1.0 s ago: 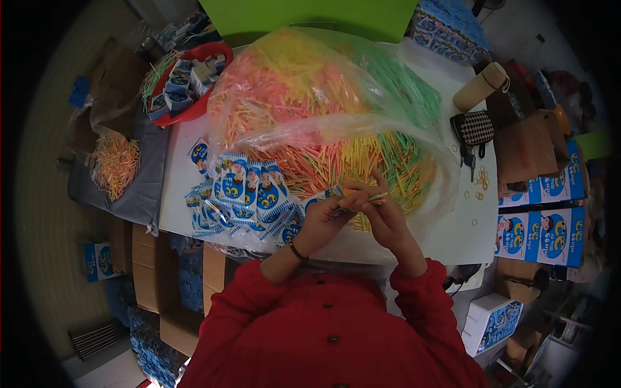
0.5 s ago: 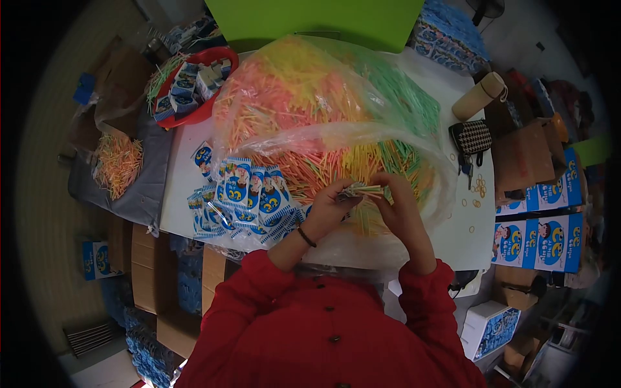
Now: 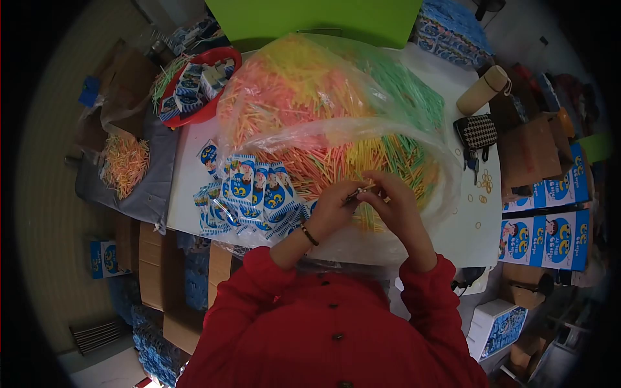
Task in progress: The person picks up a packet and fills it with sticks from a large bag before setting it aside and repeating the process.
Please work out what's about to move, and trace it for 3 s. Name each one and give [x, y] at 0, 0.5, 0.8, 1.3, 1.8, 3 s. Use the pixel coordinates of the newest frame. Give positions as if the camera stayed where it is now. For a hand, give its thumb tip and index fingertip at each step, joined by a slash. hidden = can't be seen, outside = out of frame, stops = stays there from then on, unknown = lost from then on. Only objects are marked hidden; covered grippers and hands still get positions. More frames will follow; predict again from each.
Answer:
blue and white snack packet: [349, 197] [351, 197] [355, 193] [354, 194] [319, 201] [260, 199]
stack of blue and white packets: [259, 193] [259, 193] [259, 193] [259, 193] [259, 193] [260, 212]
left hand: [359, 200]/[365, 184] [363, 207]/[369, 190] [361, 204]/[363, 186] [357, 204]/[356, 177] [312, 214]/[305, 188] [260, 239]/[243, 217]
right hand: [361, 197]/[367, 175] [360, 199]/[362, 191] [367, 201]/[370, 187] [380, 193]/[381, 188] [321, 211]/[328, 185] [274, 233]/[274, 208]

